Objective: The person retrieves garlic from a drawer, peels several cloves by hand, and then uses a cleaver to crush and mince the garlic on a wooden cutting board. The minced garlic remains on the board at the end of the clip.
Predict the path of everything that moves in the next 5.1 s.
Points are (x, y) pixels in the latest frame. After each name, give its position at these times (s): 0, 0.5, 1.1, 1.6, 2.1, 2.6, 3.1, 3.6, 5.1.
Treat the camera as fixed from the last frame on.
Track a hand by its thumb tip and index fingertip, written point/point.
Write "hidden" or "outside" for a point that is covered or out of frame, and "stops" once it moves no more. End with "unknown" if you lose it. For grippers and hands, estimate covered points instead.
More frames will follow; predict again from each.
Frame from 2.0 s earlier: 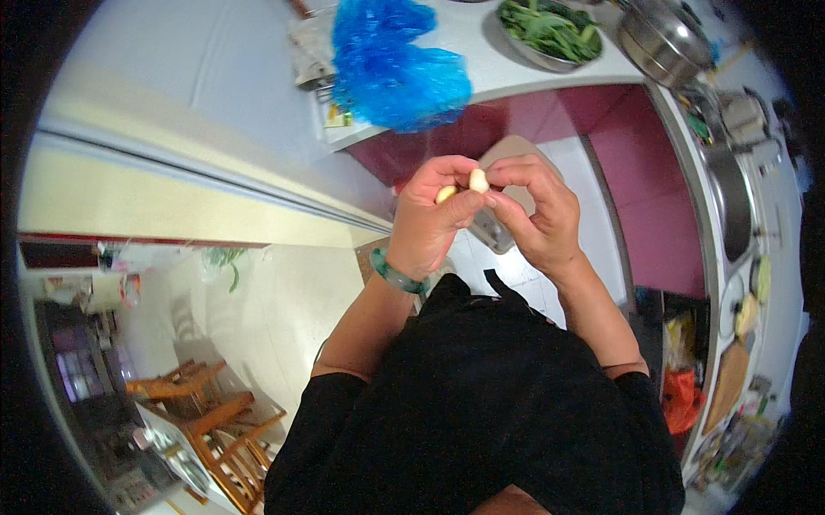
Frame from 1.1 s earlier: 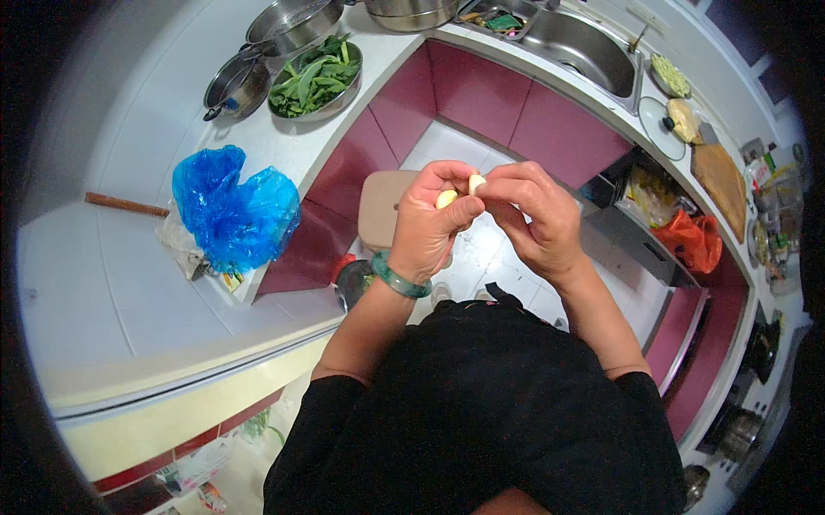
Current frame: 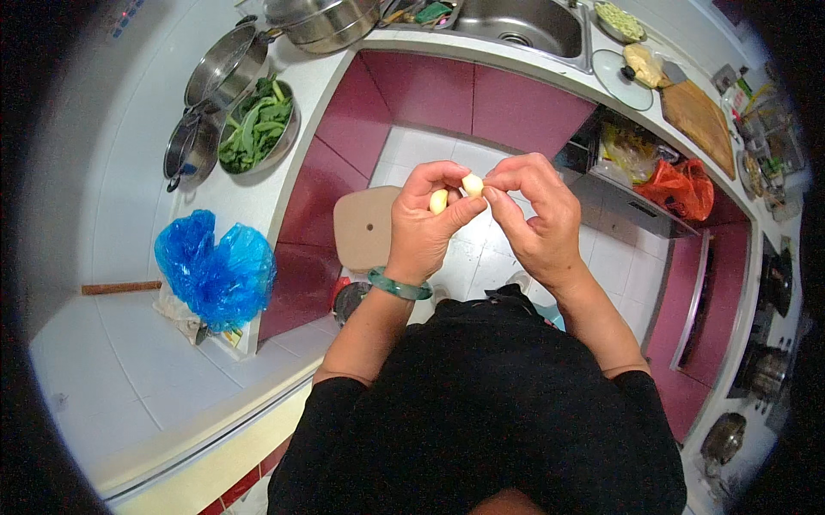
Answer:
garlic clove: (473, 185) (643, 156) (667, 124) (646, 68) (661, 77) (682, 83) (696, 89) (718, 91) (709, 86)
garlic clove: (438, 201) (617, 160) (631, 93) (635, 61) (655, 70) (678, 78) (692, 86) (711, 87) (702, 79)
kitchen drawer with plastic bags: (634, 188) (634, 188) (634, 188) (634, 188) (628, 199) (629, 173) (645, 154) (658, 141) (658, 141)
left hand: (482, 201)/(463, 170) (640, 170)/(635, 144) (662, 129)/(669, 117) (647, 74)/(645, 62) (663, 80)/(657, 70) (684, 87)/(678, 76) (700, 92)/(691, 80) (720, 96)/(716, 86) (708, 90)/(706, 85)
right hand: (496, 195)/(500, 187) (662, 162)/(661, 150) (674, 127)/(676, 129) (647, 203)/(645, 202) (647, 217)/(645, 218) (649, 185)/(645, 183) (660, 177)/(659, 180) (726, 105)/(726, 102) (713, 90)/(711, 91)

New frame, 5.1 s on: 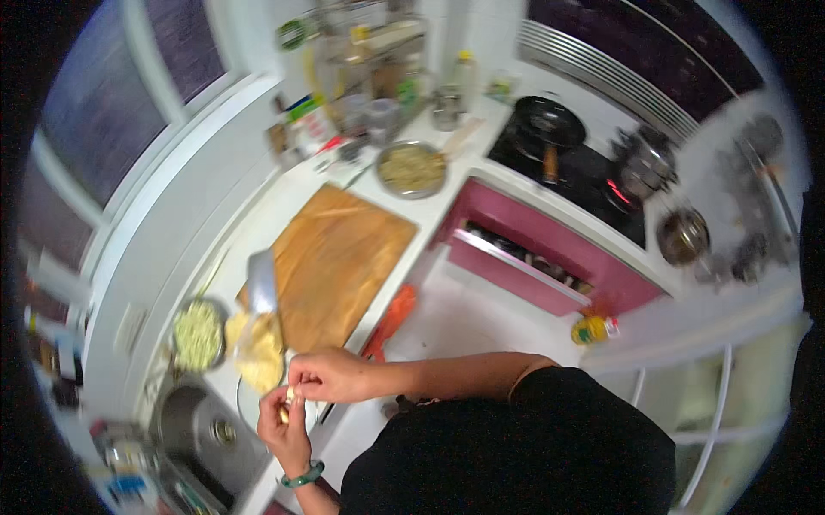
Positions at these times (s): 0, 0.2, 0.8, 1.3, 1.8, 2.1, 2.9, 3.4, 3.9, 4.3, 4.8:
garlic clove: (291, 394) (346, 357) (434, 308) (454, 271) (409, 278) (389, 281) (397, 281) (398, 282) (397, 284) (393, 287) (387, 284)
garlic clove: (284, 415) (318, 392) (413, 321) (430, 284) (385, 293) (365, 301) (373, 300) (373, 301) (368, 305) (367, 308) (361, 302)
left hand: (298, 397)/(290, 393) (347, 366)/(341, 358) (434, 317)/(427, 307) (453, 275)/(447, 259) (406, 282)/(402, 269) (385, 287)/(382, 271) (395, 289)/(389, 275) (402, 293)/(394, 279) (400, 297)/(393, 282) (397, 296)/(393, 284) (384, 295)/(380, 279)
right hand: (299, 392)/(298, 385) (352, 362)/(358, 356) (439, 309)/(441, 308) (480, 269)/(471, 263) (424, 268)/(420, 264) (413, 275)/(409, 267) (420, 266)/(422, 261) (412, 277)/(410, 271) (408, 277)/(406, 276) (404, 281)/(400, 279) (398, 287)/(391, 274)

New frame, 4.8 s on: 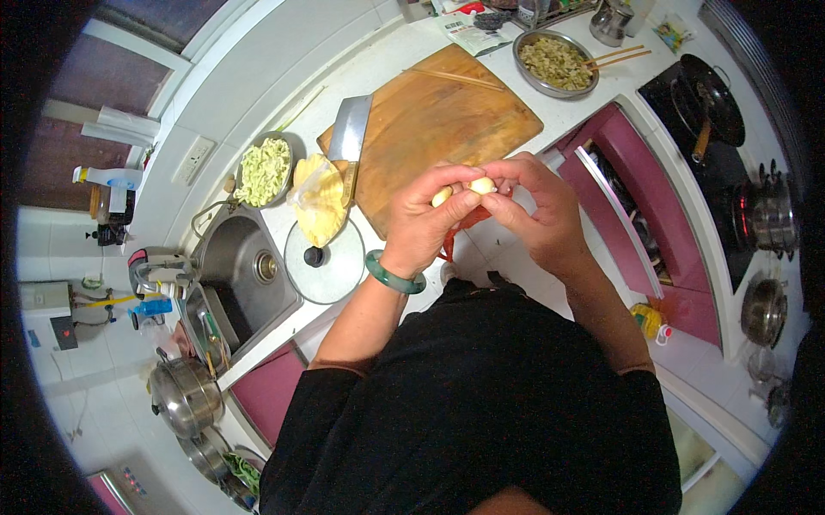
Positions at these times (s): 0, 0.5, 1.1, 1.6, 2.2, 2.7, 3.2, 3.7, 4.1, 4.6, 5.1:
garlic clove: (482, 185) (479, 181) (474, 169) (476, 167) (468, 165) (455, 150) (442, 145) (404, 146) (380, 177) hidden hidden
garlic clove: (442, 196) (440, 191) (434, 186) (435, 184) (431, 181) (414, 178) (402, 177) (392, 175) (384, 193) hidden hidden
left hand: (474, 197)/(476, 176) (467, 187)/(470, 172) (462, 179)/(467, 165) (467, 181)/(465, 164) (460, 175)/(462, 160) (438, 157)/(450, 149) (424, 149)/(441, 141) (389, 151)/(400, 141) (371, 170)/(381, 169) (364, 193)/(346, 190) (405, 184)/(405, 182)
right hand: (494, 196)/(492, 177) (497, 186)/(493, 167) (487, 184)/(486, 168) (488, 181)/(485, 164) (484, 174)/(483, 154) (483, 172)/(479, 162) (465, 180)/(463, 174) (487, 184)/(482, 175) (541, 308)/(540, 314) (459, 137)/(451, 153) (393, 171)/(397, 173)

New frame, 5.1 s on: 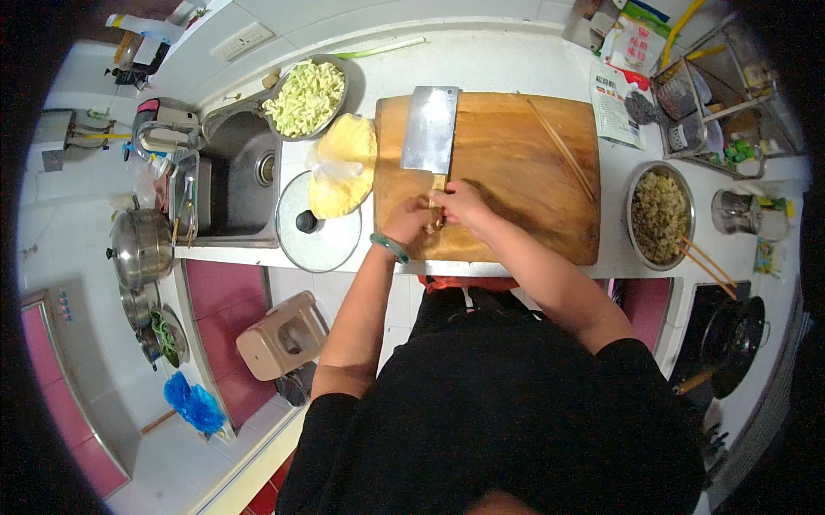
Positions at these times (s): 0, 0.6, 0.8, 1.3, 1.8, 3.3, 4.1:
steel cleaver with wooden handle: (431, 134) (517, 177) (534, 215) (522, 219) (497, 218) (500, 212) (514, 214)
left hand: (432, 216)/(435, 211) (441, 200)/(447, 206) (479, 215)/(480, 207) (485, 225)/(487, 214) (462, 227)/(457, 220) (457, 223)/(457, 223) (454, 185)/(455, 183)
right hand: (430, 195)/(434, 194) (549, 251)/(556, 247) (538, 283)/(551, 281) (509, 276)/(520, 277) (491, 276)/(507, 277) (505, 269)/(507, 277) (517, 272)/(532, 272)

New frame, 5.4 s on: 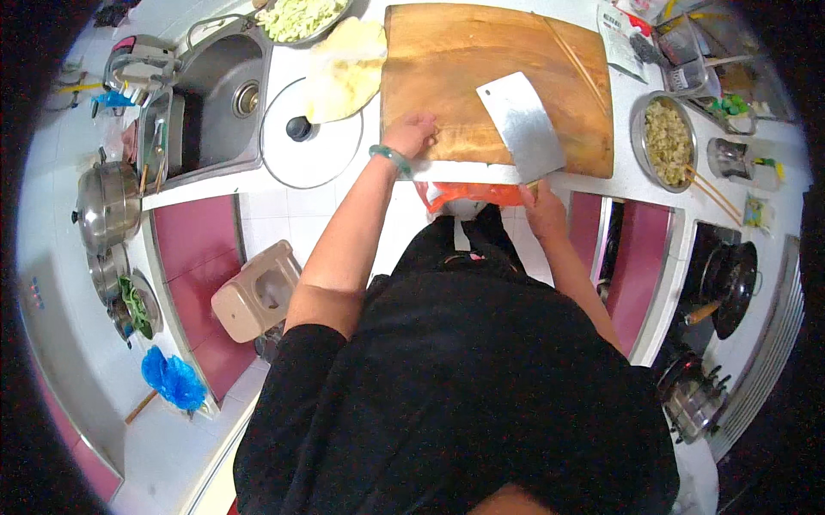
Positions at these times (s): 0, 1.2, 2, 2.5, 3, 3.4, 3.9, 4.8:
steel cleaver with wooden handle: (522, 129) (535, 118) (544, 118) (528, 118) (526, 126) (533, 124) (567, 116) (553, 93)
left hand: (435, 127)/(437, 122) (457, 129)/(459, 122) (497, 119)/(494, 109) (460, 156)/(447, 134) (460, 156)/(449, 131) (460, 154)/(449, 129) (514, 132)/(512, 93) (537, 124)/(534, 109)
right hand: (525, 186)/(537, 189) (528, 180)/(541, 182) (551, 176)/(556, 188) (528, 180)/(541, 182) (524, 182)/(537, 187) (534, 182)/(541, 191) (575, 182)/(577, 192) (591, 139)/(582, 124)

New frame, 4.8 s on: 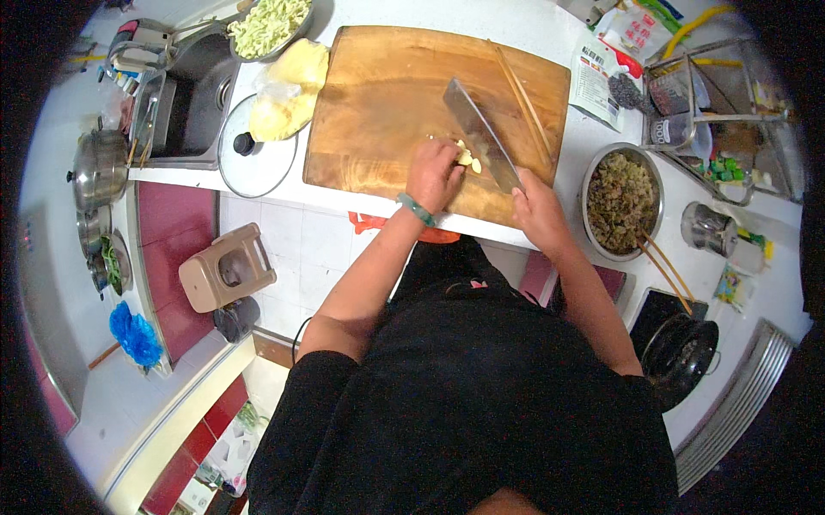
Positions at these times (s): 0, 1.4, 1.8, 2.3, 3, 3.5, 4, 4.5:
steel cleaver with wooden handle: (481, 135) (457, 141) (463, 133) (460, 131) (466, 131) (478, 125) (468, 130) (460, 132)
right hand: (514, 191)/(510, 173) (502, 188)/(500, 174) (498, 184)/(496, 169) (494, 181)/(492, 169) (494, 179)/(494, 163) (503, 178)/(503, 168) (494, 181)/(496, 168) (493, 183)/(493, 167)

